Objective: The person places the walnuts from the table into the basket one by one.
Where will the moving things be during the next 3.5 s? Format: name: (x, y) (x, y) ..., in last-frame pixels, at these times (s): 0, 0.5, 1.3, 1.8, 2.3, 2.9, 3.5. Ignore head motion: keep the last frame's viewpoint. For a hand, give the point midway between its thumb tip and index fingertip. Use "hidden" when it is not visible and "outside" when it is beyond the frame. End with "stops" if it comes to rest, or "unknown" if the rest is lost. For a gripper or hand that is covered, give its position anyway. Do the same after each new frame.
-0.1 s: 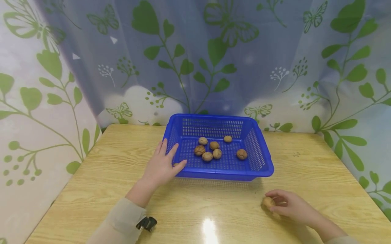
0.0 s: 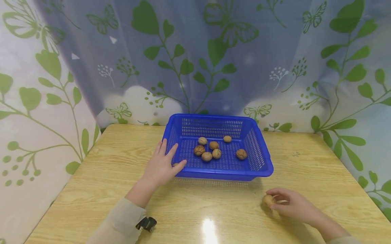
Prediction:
light brown walnut: (269, 201) (281, 189) (251, 147) (227, 128) (220, 126) (208, 138) (208, 138)
right hand: (264, 196) (276, 183) (247, 145) (225, 128) (218, 126) (220, 126) (232, 126)

